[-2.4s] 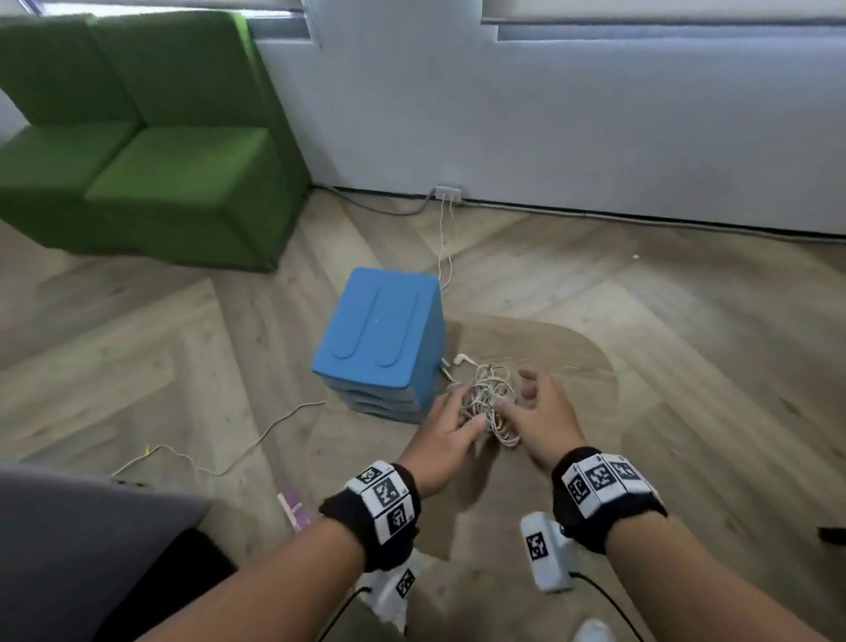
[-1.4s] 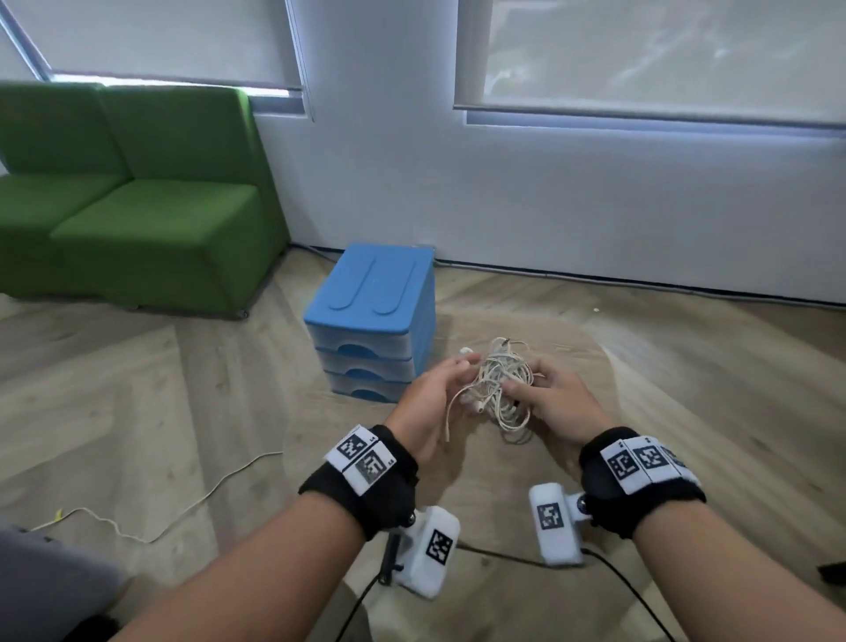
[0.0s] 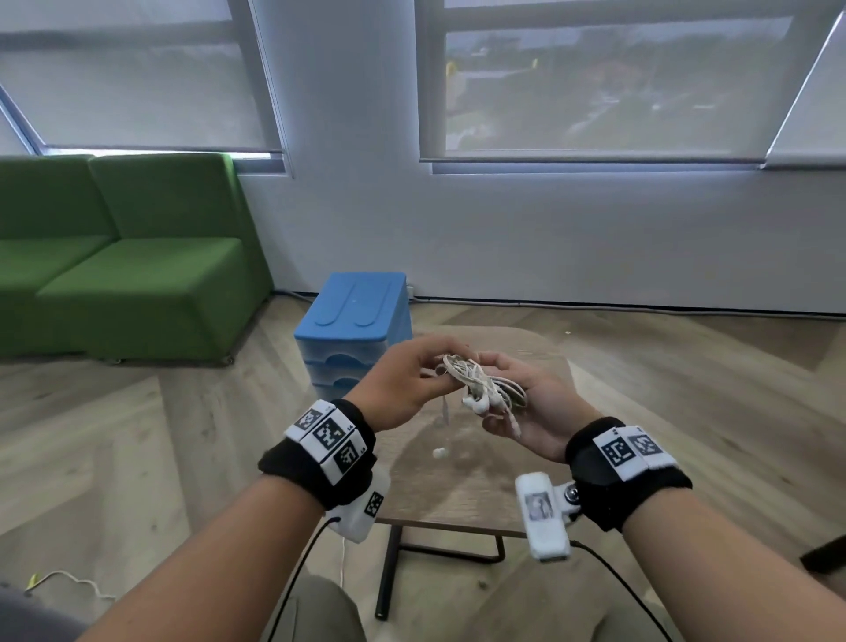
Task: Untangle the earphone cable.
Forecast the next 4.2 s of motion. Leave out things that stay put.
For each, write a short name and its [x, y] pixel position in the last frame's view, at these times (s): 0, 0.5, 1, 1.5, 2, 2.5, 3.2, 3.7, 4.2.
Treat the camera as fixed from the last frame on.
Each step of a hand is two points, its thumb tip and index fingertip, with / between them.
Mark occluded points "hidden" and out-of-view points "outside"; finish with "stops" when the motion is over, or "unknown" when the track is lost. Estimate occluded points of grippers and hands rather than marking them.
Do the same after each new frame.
tangled white earphone cable: [484, 389] [457, 382] [444, 371] [448, 366] [445, 362] [456, 352] [451, 335] [438, 320] [435, 320]
left hand: [465, 377]/[473, 360] [453, 380]/[449, 366] [441, 377]/[441, 343] [456, 379]/[460, 319] [466, 372]/[434, 278] [475, 355]/[439, 289] [446, 340]/[440, 311] [444, 336]/[427, 290] [441, 340]/[426, 298]
right hand: [477, 372]/[464, 364] [470, 347]/[469, 356] [493, 323]/[485, 340] [484, 323]/[476, 331] [487, 356]/[483, 369] [462, 350]/[464, 352] [480, 339]/[481, 354] [457, 345]/[464, 360] [449, 344]/[456, 358]

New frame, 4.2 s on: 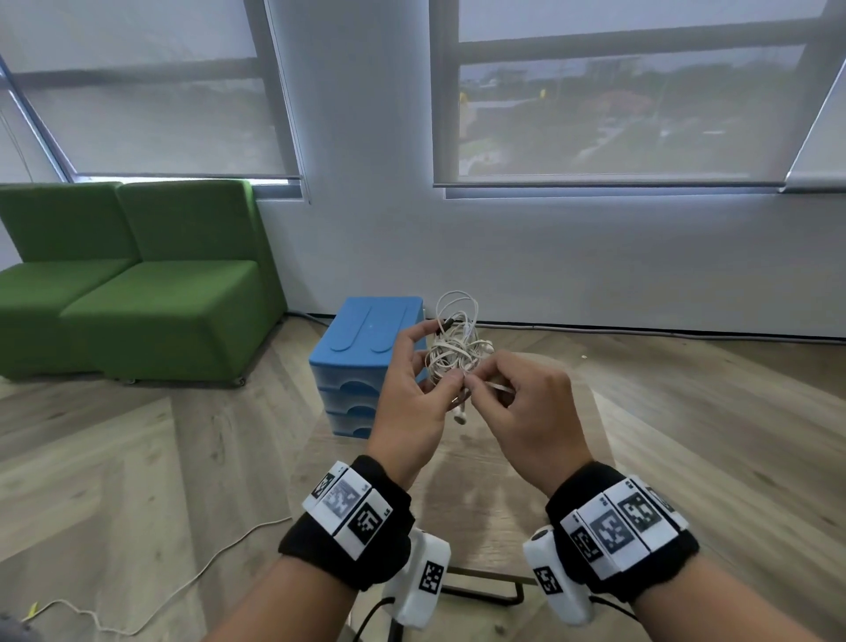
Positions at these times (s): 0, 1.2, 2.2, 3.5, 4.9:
tangled white earphone cable: [456, 348] [463, 347] [462, 368] [488, 377] [467, 391]
left hand: [462, 370]/[446, 325] [472, 372]/[454, 326] [460, 360]/[454, 341] [465, 362]/[471, 381] [461, 392]/[462, 382]
right hand: [471, 374]/[478, 389] [483, 365]/[483, 370] [485, 355]/[489, 365] [517, 341]/[519, 347] [525, 351]/[532, 360]

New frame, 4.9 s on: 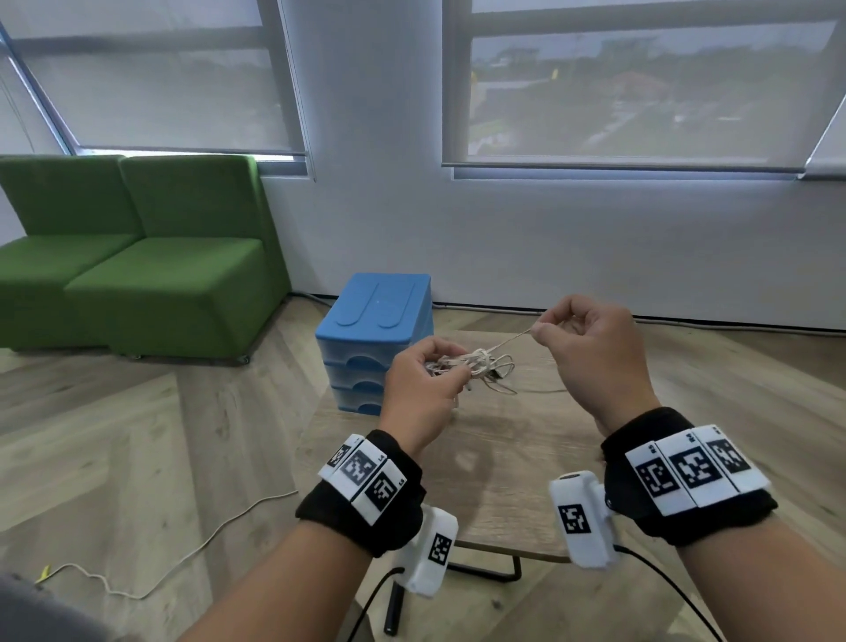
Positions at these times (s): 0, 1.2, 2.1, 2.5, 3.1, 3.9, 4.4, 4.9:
tangled white earphone cable: [476, 367] [460, 354] [478, 383] [468, 388] [476, 394] [461, 401] [463, 391] [466, 390]
left hand: [469, 368]/[471, 358] [470, 349]/[449, 293] [453, 371]/[472, 337] [440, 367]/[477, 355] [443, 384]/[476, 372] [460, 384]/[450, 366] [445, 365]/[457, 342] [454, 361]/[472, 330]
right hand: [536, 327]/[543, 337] [478, 355]/[484, 359] [520, 320]/[527, 310] [498, 358]/[514, 376] [531, 321]/[522, 332] [534, 339]/[521, 352] [525, 359]/[514, 345] [480, 394]/[474, 394]

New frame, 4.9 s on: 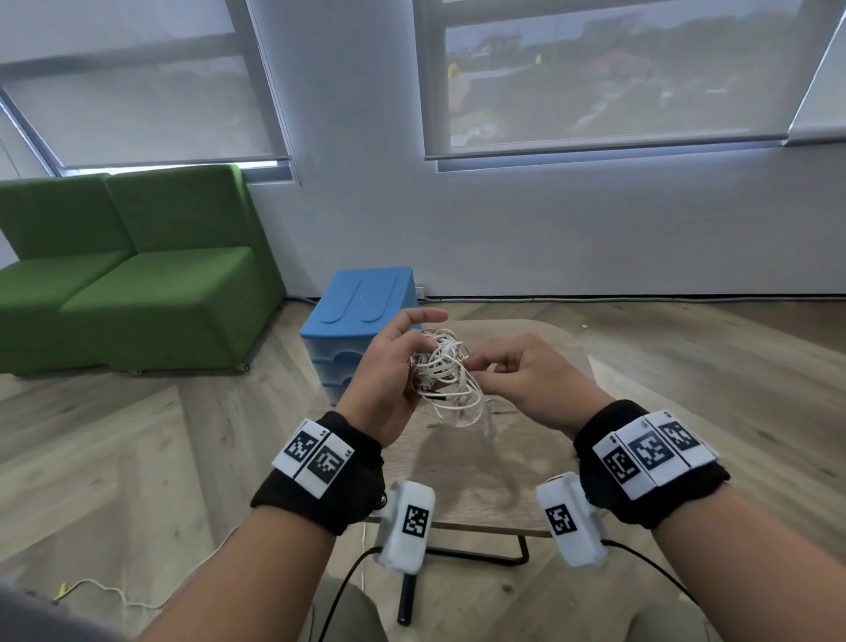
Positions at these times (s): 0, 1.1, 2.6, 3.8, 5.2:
tangled white earphone cable: [447, 376] [435, 371] [453, 355] [471, 338] [472, 337]
left hand: [434, 349]/[450, 317] [419, 343]/[440, 311] [442, 327]/[444, 322] [444, 332]/[452, 319] [432, 373]/[461, 328]
right hand: [461, 379]/[455, 379] [455, 373]/[460, 386] [462, 376]/[470, 376] [477, 347]/[477, 348] [478, 348]/[496, 324]

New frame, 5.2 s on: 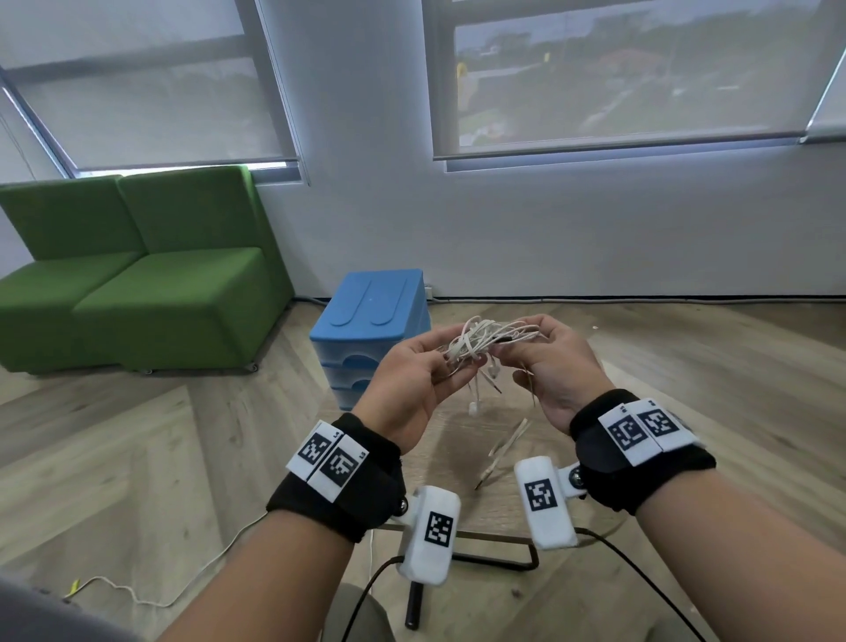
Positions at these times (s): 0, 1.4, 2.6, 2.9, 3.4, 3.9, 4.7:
tangled white earphone cable: [485, 342] [473, 348] [456, 367] [457, 365] [458, 370] [467, 367] [475, 363]
left hand: [443, 378]/[473, 332] [493, 345]/[478, 342] [466, 357]/[460, 353] [468, 355]/[458, 353] [462, 364]/[462, 358] [475, 358]/[472, 348] [486, 364]/[475, 350]
right hand: [491, 353]/[509, 328] [495, 324]/[494, 334] [565, 306]/[562, 310] [544, 311]/[555, 321] [547, 307]/[542, 321] [536, 313]/[543, 327] [496, 343]/[503, 350]

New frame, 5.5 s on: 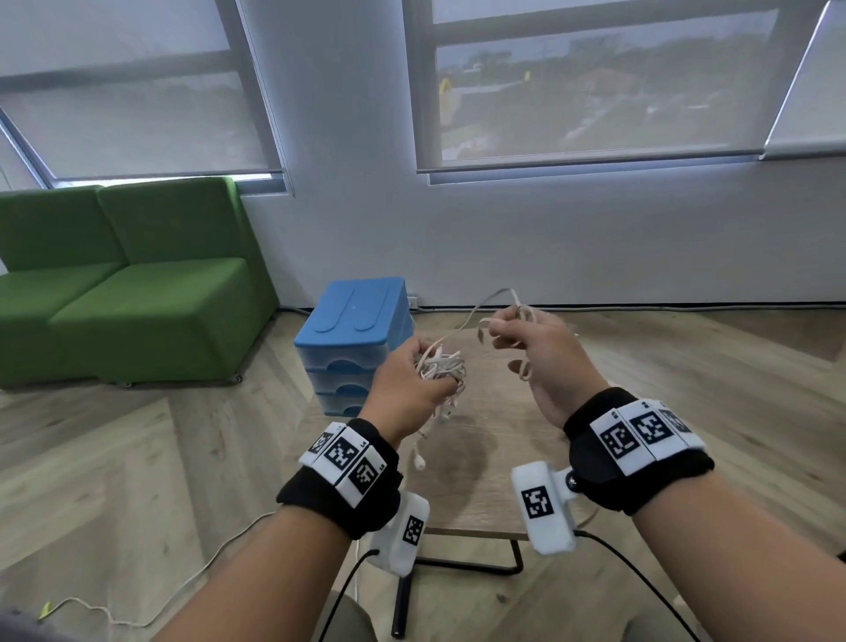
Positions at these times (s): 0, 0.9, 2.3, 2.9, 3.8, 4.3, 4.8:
tangled white earphone cable: [443, 372] [431, 380] [455, 376] [449, 383] [460, 381] [456, 389] [467, 387]
left hand: [459, 383]/[446, 363] [466, 380]/[438, 367] [443, 353]/[442, 333] [436, 360]/[433, 351] [442, 384]/[459, 328] [459, 376]/[456, 348] [467, 371]/[463, 370]
right hand: [490, 325]/[495, 326] [458, 382]/[460, 368] [479, 350]/[476, 346] [475, 367]/[478, 373] [475, 371]/[482, 357] [462, 351]/[466, 355] [479, 322]/[478, 331]

